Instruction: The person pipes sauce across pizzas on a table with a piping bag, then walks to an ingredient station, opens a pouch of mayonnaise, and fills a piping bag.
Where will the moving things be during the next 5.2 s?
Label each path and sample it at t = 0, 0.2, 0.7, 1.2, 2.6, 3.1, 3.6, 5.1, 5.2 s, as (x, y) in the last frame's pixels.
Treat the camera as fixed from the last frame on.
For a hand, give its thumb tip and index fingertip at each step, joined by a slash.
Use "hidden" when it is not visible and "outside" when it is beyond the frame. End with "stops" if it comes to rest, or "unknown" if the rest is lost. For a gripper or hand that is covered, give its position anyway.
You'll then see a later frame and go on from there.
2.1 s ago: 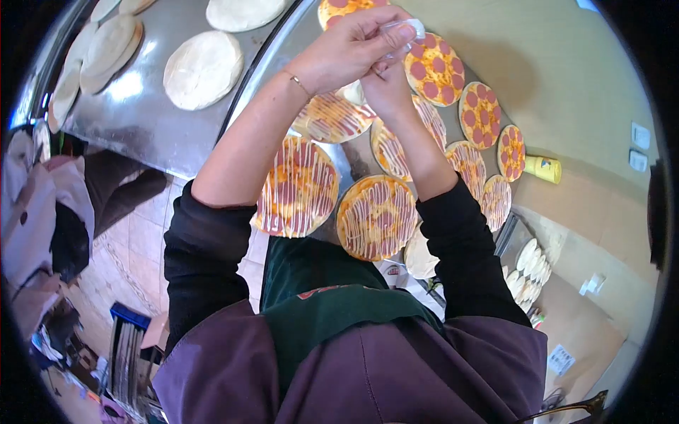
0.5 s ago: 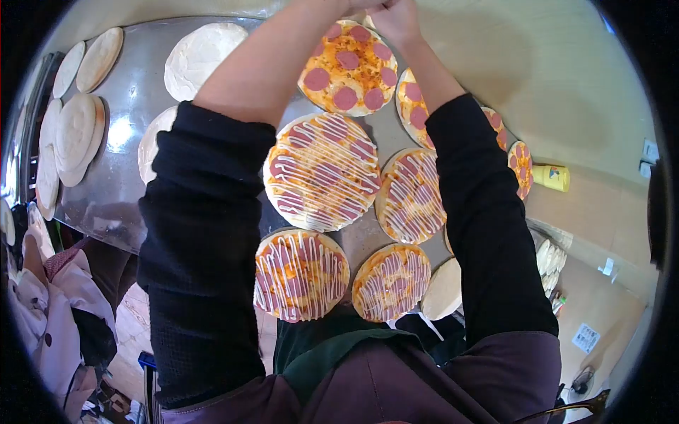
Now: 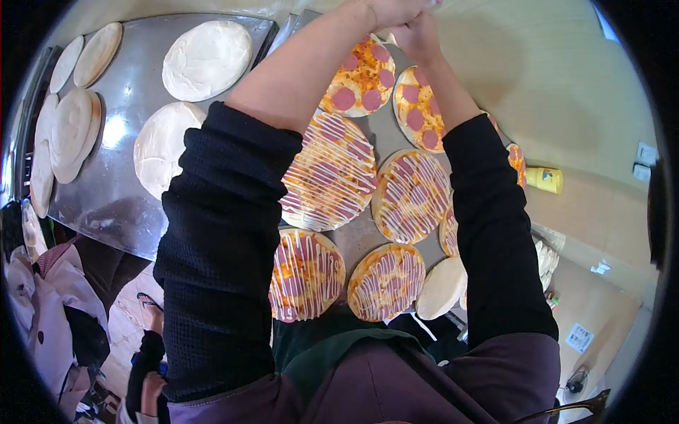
clear piping bag of white sauce: (395, 36) (373, 24) (390, 43) (324, 8) (318, 11) (409, 49) (365, 52) (365, 50) (401, 56)
left hand: outside outside outside/(439, 7) outside outside (447, 8)/(445, 23) outside/(409, 3) outside/(394, 17) (426, 28)/(425, 40)
right hand: (380, 15)/(382, 1) (361, 3)/outside (390, 24)/(391, 22) outside outside (388, 42)/(389, 42) (347, 31)/(348, 32) (343, 44)/(344, 46) (372, 58)/(374, 60)

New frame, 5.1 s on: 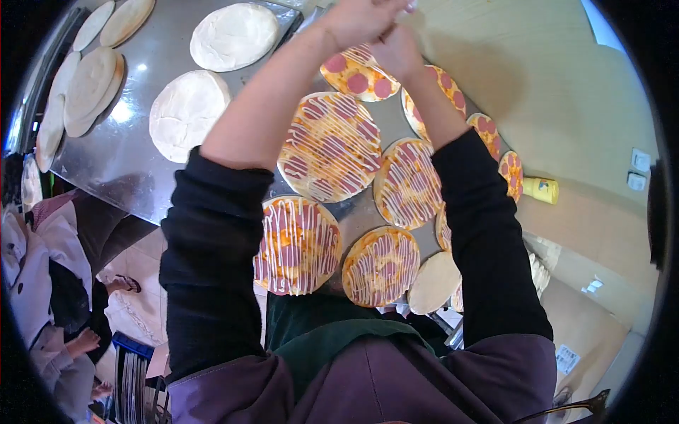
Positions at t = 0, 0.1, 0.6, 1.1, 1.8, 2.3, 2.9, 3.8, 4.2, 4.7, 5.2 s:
clear piping bag of white sauce: (384, 36) (414, 46) (334, 19) (379, 40) (365, 45) (388, 56) (388, 59) (450, 117) (465, 241) (474, 326) (484, 303)
left hand: outside/(411, 10) (436, 21)/(435, 32) outside outside/(407, 11) (398, 1)/(396, 16) (413, 15)/(412, 36) (413, 18)/(408, 37) (505, 177)/(511, 175) (487, 295)/(493, 289) (473, 352)/(476, 350) (483, 348)/(487, 345)
right hand: (365, 31)/(365, 34) (388, 47)/(389, 50) (317, 15)/(323, 18) (357, 39)/(359, 42) (350, 42)/(355, 38) (367, 56)/(364, 56) (363, 56)/(360, 54) (471, 118)/(461, 104) (478, 218)/(467, 228) (489, 313)/(482, 327) (499, 296)/(492, 308)

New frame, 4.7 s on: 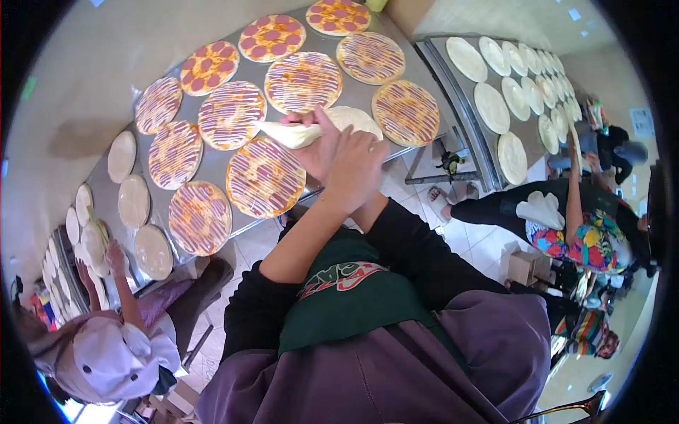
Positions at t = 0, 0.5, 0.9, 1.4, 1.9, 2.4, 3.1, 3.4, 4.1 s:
clear piping bag of white sauce: (295, 134) (253, 114) (153, 84) (181, 42) (180, 45) (199, 39) (204, 39) (171, 48) (172, 49)
left hand: (381, 156)/(382, 150) (344, 138)/(340, 130) (154, 56)/(170, 47) (160, 11)/(170, 10) (164, 20)/(174, 17) (173, 16)/(184, 13) (177, 16)/(188, 14) (152, 28)/(162, 26) (151, 31)/(160, 28)
right hand: (319, 106)/(312, 124) (284, 88)/(273, 105) (179, 58)/(178, 59) (186, 27)/(185, 32) (178, 38)/(182, 35) (201, 33)/(206, 32) (206, 33)/(211, 32) (172, 43)/(174, 40) (174, 48)/(182, 44)

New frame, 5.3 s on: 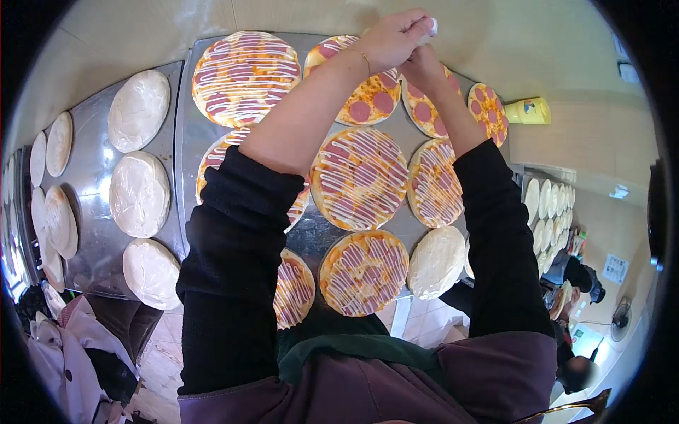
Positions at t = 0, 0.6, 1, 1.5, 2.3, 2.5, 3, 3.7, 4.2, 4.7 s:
clear piping bag of white sauce: (418, 45) (387, 39) (336, 29) (409, 52) (406, 57) (346, 48) (408, 64) (389, 64) (313, 46) (356, 56)
left hand: (429, 22)/(433, 28) (402, 5)/(408, 14) outside (422, 31)/(427, 43) (418, 36)/(422, 49) outside/(370, 13) (418, 46)/(422, 58) (398, 38)/(404, 51) outside/(333, 11) (370, 23)/(379, 37)
right hand: (389, 52)/(394, 54) (367, 45)/(369, 44) (324, 27)/(326, 26) (384, 65)/(389, 67) (385, 72)/(388, 73) (335, 49)/(337, 50) (380, 77)/(383, 74) (369, 77)/(373, 77) (304, 56)/(309, 55) (341, 68)/(345, 67)

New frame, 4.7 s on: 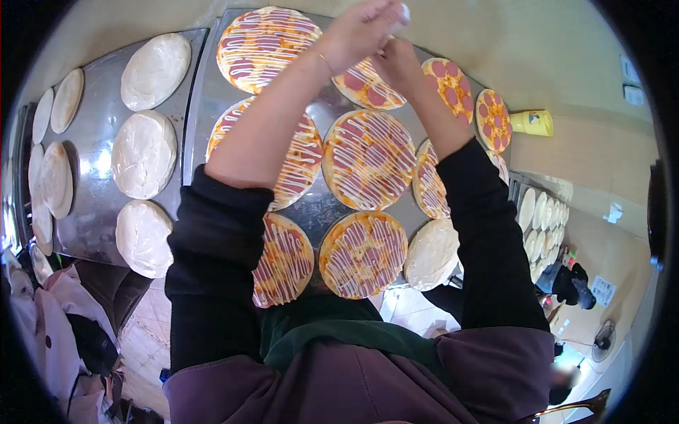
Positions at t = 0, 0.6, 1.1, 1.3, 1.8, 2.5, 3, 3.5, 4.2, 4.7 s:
clear piping bag of white sauce: (386, 40) (399, 48) (396, 53) (375, 47) (389, 53) (460, 120) (447, 203) (255, 376) outside (125, 422)
left hand: (408, 11)/(412, 25) (415, 25)/(419, 38) (405, 27)/(413, 40) (393, 10)/(397, 26) (401, 33)/(405, 42) (511, 183)/(509, 173) (483, 270)/(498, 238) (310, 420)/(314, 419) outside outside
right hand: (368, 51)/(371, 51) (377, 60)/(381, 61) (373, 67)/(373, 65) (359, 58)/(359, 55) (367, 67)/(366, 63) (485, 153)/(489, 132) (448, 208)/(455, 190) (269, 324)/(278, 358) (150, 420)/outside (110, 407)/(118, 411)

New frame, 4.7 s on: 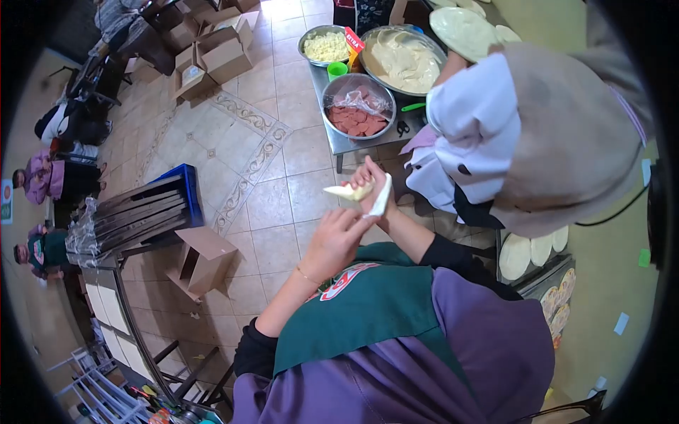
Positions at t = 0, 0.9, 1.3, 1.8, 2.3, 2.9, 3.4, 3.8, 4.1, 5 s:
clear piping bag of white sauce: (359, 193) (320, 49) (325, 46) (332, 48) (332, 51) (325, 46) (326, 45) (325, 45) (330, 46) (329, 51)
small green plastic cup: (337, 71) (337, 71) (337, 71) (337, 71) (334, 73) (324, 69) (329, 58) stops
left hand: (361, 234)/(375, 219) (293, 53)/(299, 49) (312, 39)/(315, 38) (327, 46)/(329, 48) (327, 46)/(329, 49) (326, 44)/(330, 45) (321, 41)/(335, 40) (325, 37)/(335, 34) (322, 37)/(334, 36) (331, 39)/(329, 44)
right hand: (370, 157)/(370, 178) (339, 44)/(332, 52) (331, 47)/(333, 52) (320, 61)/(335, 60) (319, 75)/(331, 77) (307, 71)/(323, 72) (318, 51)/(328, 57) (327, 52)/(328, 56) (329, 56)/(331, 58) (324, 64)/(324, 66)

